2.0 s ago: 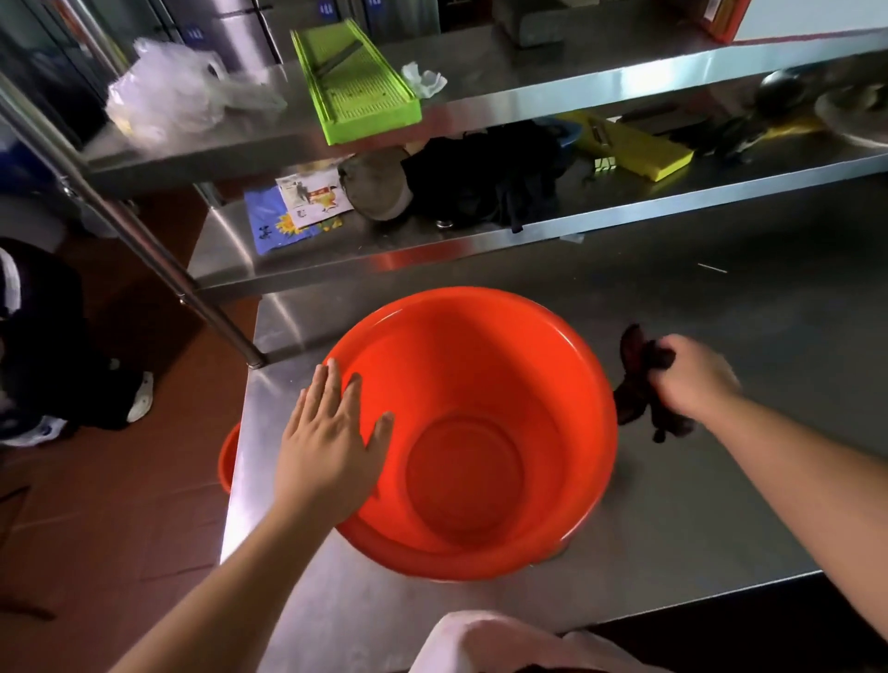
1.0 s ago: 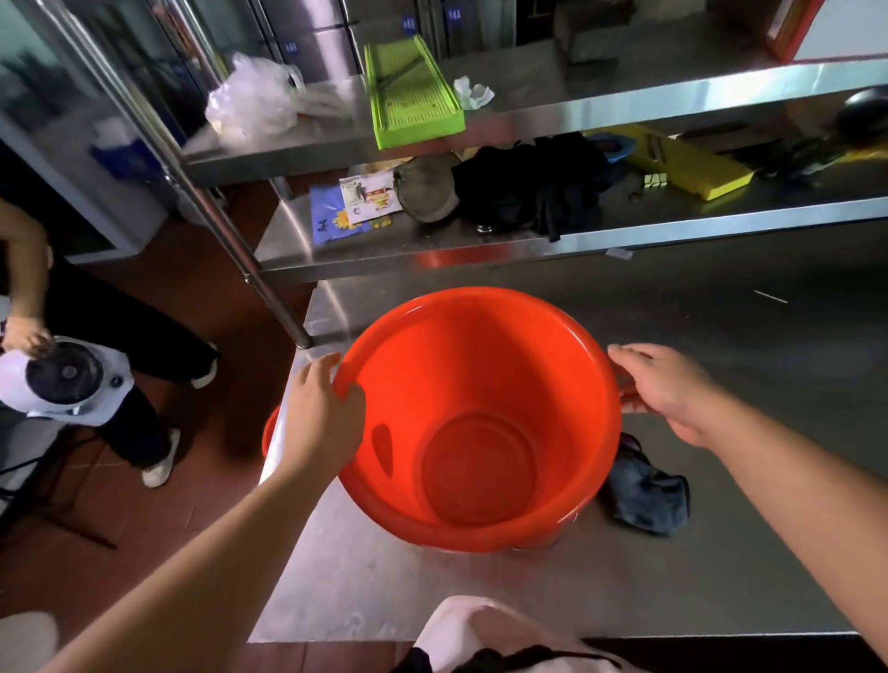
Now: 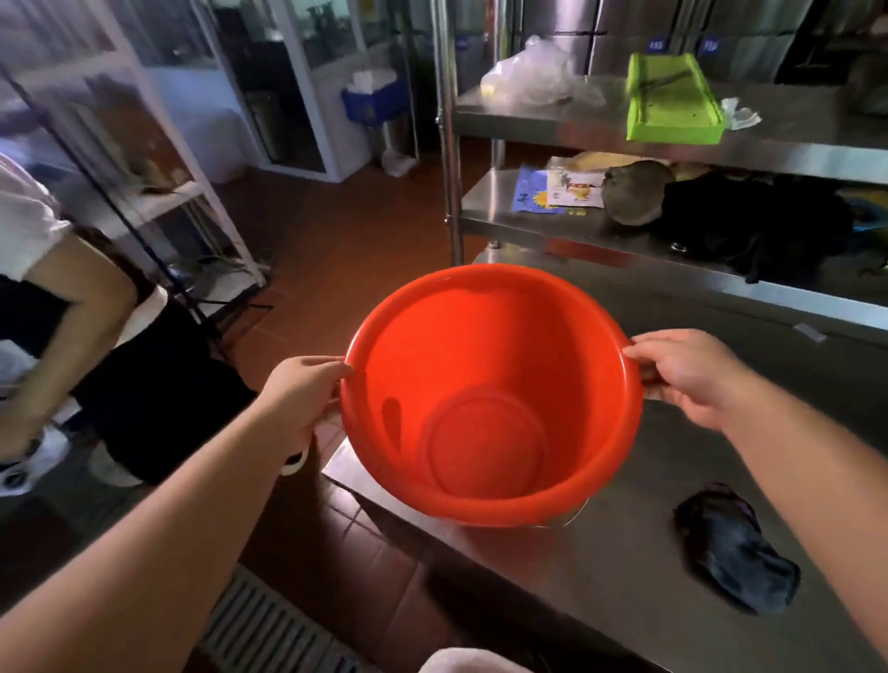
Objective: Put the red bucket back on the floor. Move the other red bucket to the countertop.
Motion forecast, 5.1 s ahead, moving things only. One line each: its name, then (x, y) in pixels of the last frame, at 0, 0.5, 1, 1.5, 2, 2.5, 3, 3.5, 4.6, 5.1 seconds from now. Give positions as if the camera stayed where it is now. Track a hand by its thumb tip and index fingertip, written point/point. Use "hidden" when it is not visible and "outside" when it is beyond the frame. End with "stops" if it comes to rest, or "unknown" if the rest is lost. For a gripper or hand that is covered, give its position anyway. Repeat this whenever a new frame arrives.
red plastic bucket: (491, 395) (215, 435) (100, 424) (167, 344) (234, 326) (294, 361) (338, 419) (366, 434) stops
red plastic bucket: (398, 360) (398, 360) (398, 360) (398, 360) (398, 360) (398, 360) (398, 360) (398, 360) (403, 341) (409, 345)
left hand: (350, 373)/(358, 363) (58, 444)/(72, 433) outside (61, 360)/(69, 355) (179, 317)/(189, 317) (256, 341)/(259, 342) (311, 395)/(310, 399) (345, 410)/(346, 414) (380, 348)/(380, 350) (399, 339)/(398, 347)
right hand: (625, 357)/(616, 356) (340, 365)/(338, 359) (213, 357)/(214, 353) (259, 310)/(250, 309) (306, 330)/(301, 326) (348, 380)/(349, 387) (373, 444)/(379, 453) (391, 462)/(401, 475) (439, 381)/(444, 395) (446, 379)/(448, 397)

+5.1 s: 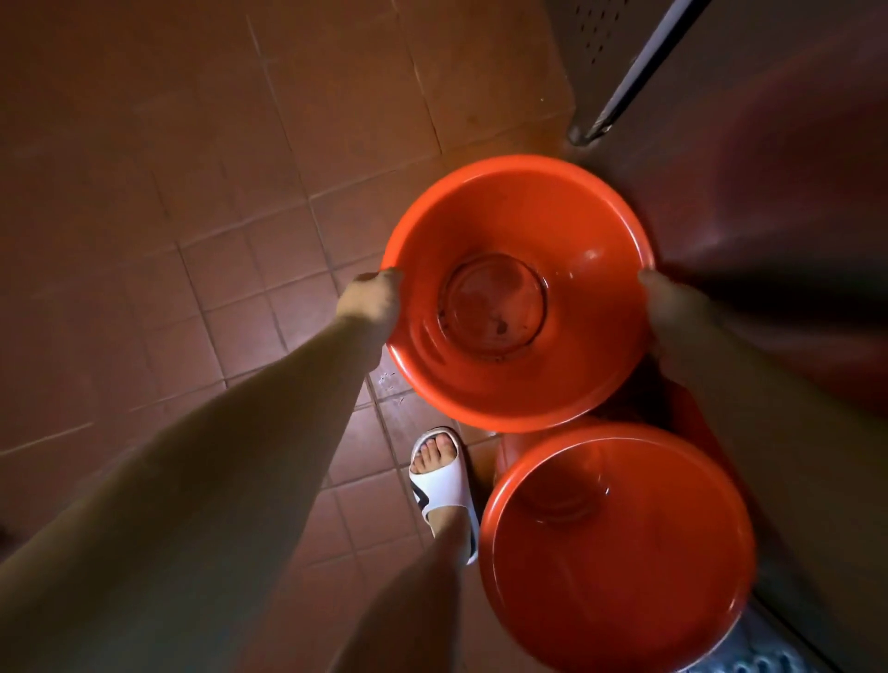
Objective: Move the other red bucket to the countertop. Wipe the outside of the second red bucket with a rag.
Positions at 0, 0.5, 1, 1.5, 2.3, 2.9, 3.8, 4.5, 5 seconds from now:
red plastic bucket: (518, 293) (490, 311) hidden hidden hidden hidden hidden hidden hidden
left hand: (396, 270)/(403, 287) (126, 348)/(210, 373) unknown
right hand: (635, 267)/(628, 293) (811, 162)/(735, 246) unknown

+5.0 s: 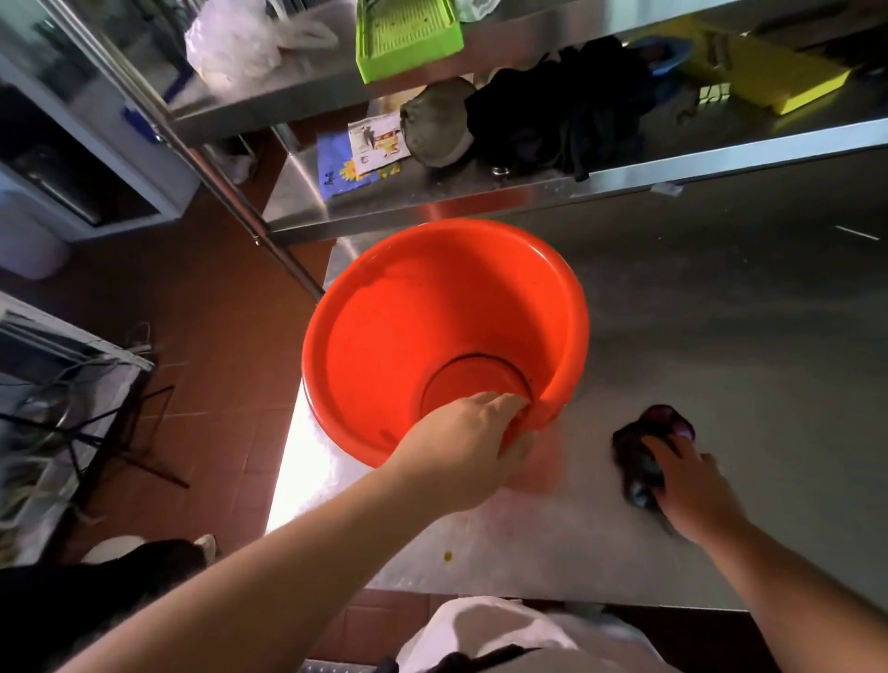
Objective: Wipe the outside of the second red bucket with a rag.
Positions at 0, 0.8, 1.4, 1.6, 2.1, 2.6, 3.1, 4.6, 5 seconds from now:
red plastic bucket: (445, 344) (464, 346) (430, 341) (428, 339) (406, 332) (436, 363) (440, 366) (506, 357) (509, 350)
dark gray rag: (649, 452) (608, 357) (491, 304) (410, 270) (554, 370) (574, 345) (421, 299) (466, 306) (520, 305)
left hand: (533, 429)/(528, 411) (452, 260)/(468, 283) (400, 237)/(412, 265) (385, 235)/(396, 263) (357, 228)/(374, 259) (381, 257)/(396, 265) (384, 241)/(404, 249) (417, 251)/(435, 261) (413, 260)/(437, 273)
right hand: (657, 487)/(648, 439) (642, 320)/(600, 319) (503, 287)/(496, 288) (401, 264)/(397, 245) (556, 346)/(557, 352) (572, 319)/(573, 321) (405, 322)/(417, 278) (432, 329)/(433, 287) (501, 318)/(510, 279)

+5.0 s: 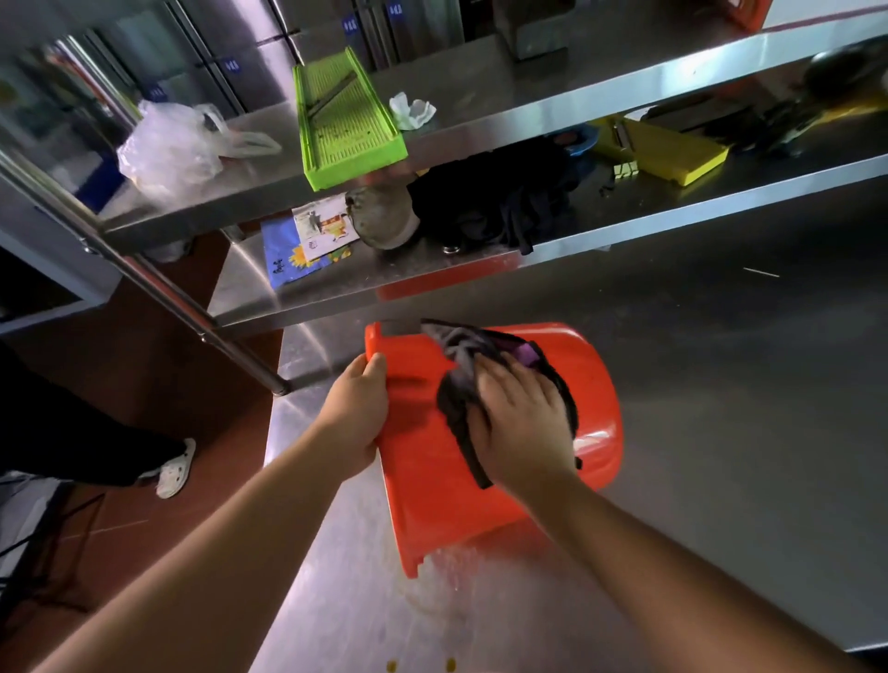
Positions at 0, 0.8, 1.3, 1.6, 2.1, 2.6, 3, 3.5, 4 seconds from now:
red plastic bucket: (488, 433) (476, 444) (486, 436) (479, 427) (467, 439) (472, 427) (460, 424) (464, 438) (474, 427)
dark gray rag: (493, 386) (593, 409) (495, 386) (606, 420) (593, 428) (477, 385) (585, 397) (594, 438) (485, 368)
left hand: (380, 354)/(406, 364) (416, 334)/(433, 326) (424, 309)/(436, 321) (419, 297)/(418, 318) (428, 322)/(433, 307) (418, 299)/(430, 319) (412, 292)/(424, 321) (432, 312)/(441, 322) (434, 297)/(439, 303)
right hand: (477, 404)/(480, 363) (596, 383)/(594, 382) (484, 411)/(492, 361) (605, 409)/(611, 405) (597, 389)/(600, 398) (444, 408)/(457, 355) (575, 414)/(580, 403) (600, 403)/(604, 412) (445, 391)/(459, 341)

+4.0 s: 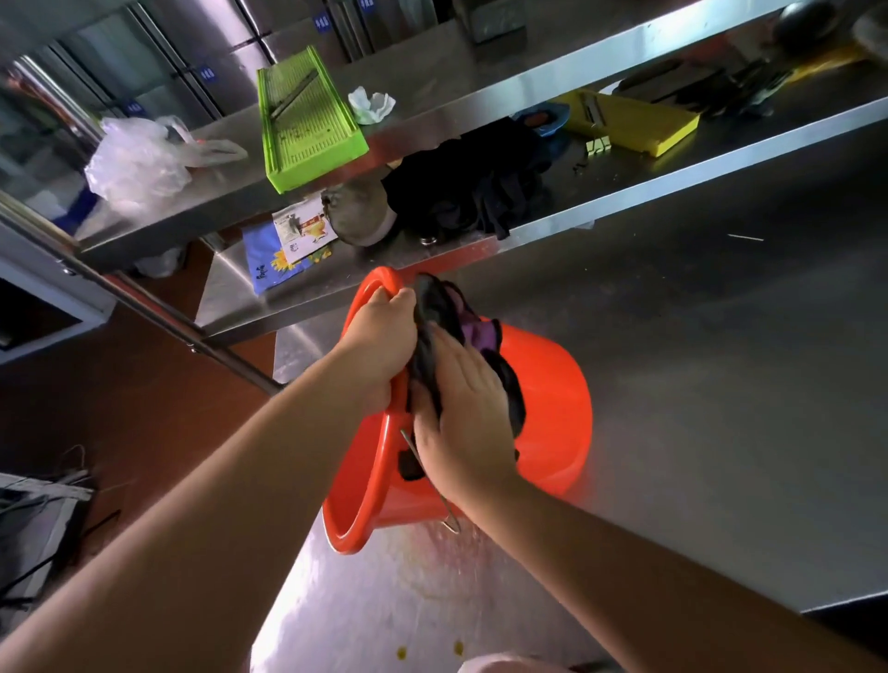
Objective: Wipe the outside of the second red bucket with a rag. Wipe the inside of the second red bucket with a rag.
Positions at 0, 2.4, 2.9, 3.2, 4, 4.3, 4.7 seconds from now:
red plastic bucket: (455, 413) (438, 392) (434, 396) (429, 410) (393, 455) (404, 468) (440, 453)
dark gray rag: (458, 354) (470, 330) (576, 406) (578, 454) (592, 371) (507, 297) (460, 330)
left hand: (404, 289)/(412, 294) (400, 270)/(410, 281) (406, 278)/(411, 276) (415, 307)/(416, 293) (472, 578)/(492, 490) (451, 611)/(484, 534) (349, 434)/(347, 396)
right hand: (419, 380)/(430, 330) (442, 334)/(444, 302) (572, 365)/(579, 364) (578, 408)/(581, 406) (595, 326)/(594, 326) (497, 274)/(511, 279) (460, 344)/(461, 291)

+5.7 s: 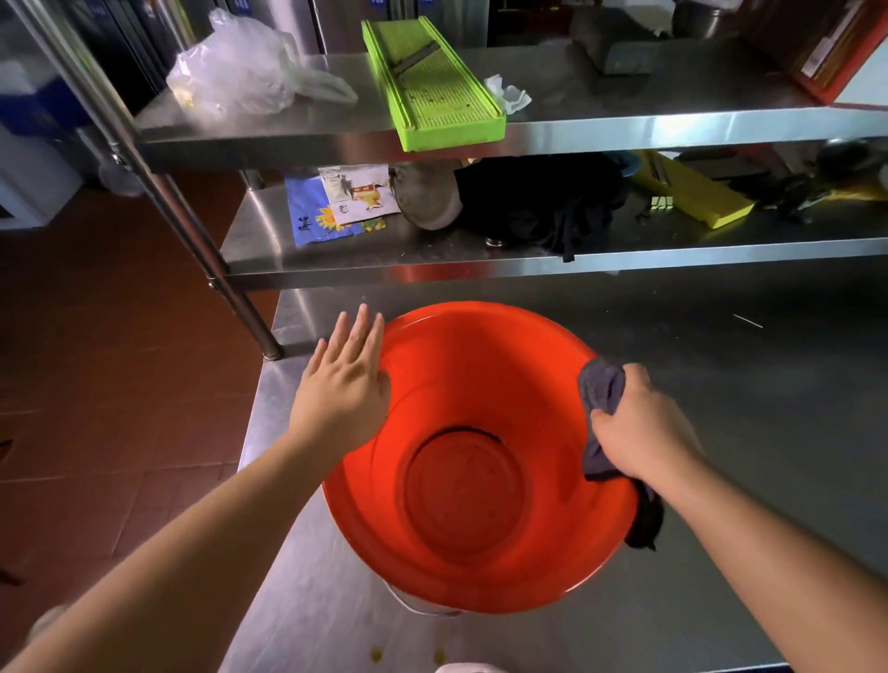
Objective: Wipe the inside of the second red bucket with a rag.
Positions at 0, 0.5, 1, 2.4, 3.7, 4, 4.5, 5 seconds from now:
red plastic bucket: (481, 455) (483, 452) (480, 448) (480, 432) (496, 432) (495, 432) (504, 441) (502, 440)
dark gray rag: (608, 423) (559, 353) (611, 435) (575, 359) (607, 388) (621, 456) (604, 377) (628, 463)
left hand: (376, 367)/(372, 313) (421, 393)/(404, 330) (420, 393)/(397, 330) (409, 381)/(383, 323) (423, 382)/(389, 323) (424, 385)/(388, 328) (438, 396)/(413, 335) (438, 392)/(409, 331)
right hand: (601, 411)/(621, 390) (561, 362)/(564, 329) (611, 430)/(625, 404) (569, 366)/(566, 313) (609, 400)/(622, 364) (614, 462)/(638, 434) (600, 386)/(604, 350) (621, 469)/(646, 441)

